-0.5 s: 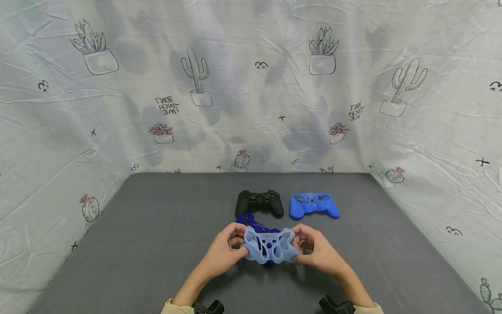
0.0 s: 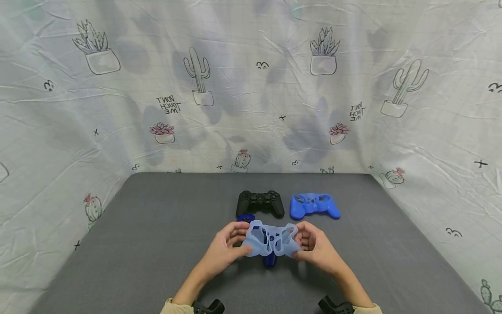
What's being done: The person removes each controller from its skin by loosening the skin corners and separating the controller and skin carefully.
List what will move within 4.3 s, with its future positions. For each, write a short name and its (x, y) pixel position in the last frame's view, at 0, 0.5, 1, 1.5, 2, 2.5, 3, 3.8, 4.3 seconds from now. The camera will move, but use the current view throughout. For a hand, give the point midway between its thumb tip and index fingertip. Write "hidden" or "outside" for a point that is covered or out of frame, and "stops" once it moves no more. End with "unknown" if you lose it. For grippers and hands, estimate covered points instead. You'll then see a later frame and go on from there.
translucent pale blue controller skin: (271, 238) (269, 239) (268, 238) (271, 237) (272, 237) (278, 239) (289, 235) (321, 229) (327, 230)
left hand: (248, 239) (248, 241) (246, 240) (247, 241) (249, 241) (255, 245) (266, 237) (297, 236) (302, 236)
right hand: (290, 248) (289, 244) (285, 239) (288, 236) (289, 236) (294, 241) (309, 238) (342, 234) (348, 234)

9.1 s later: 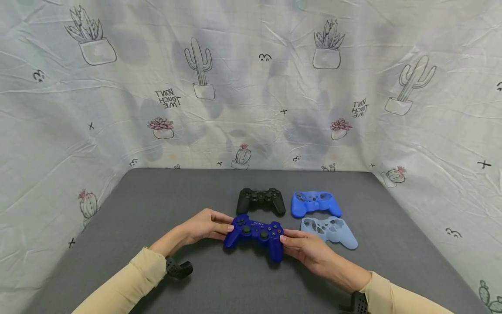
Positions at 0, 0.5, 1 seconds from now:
right hand: (278, 236) (284, 227) (284, 227)

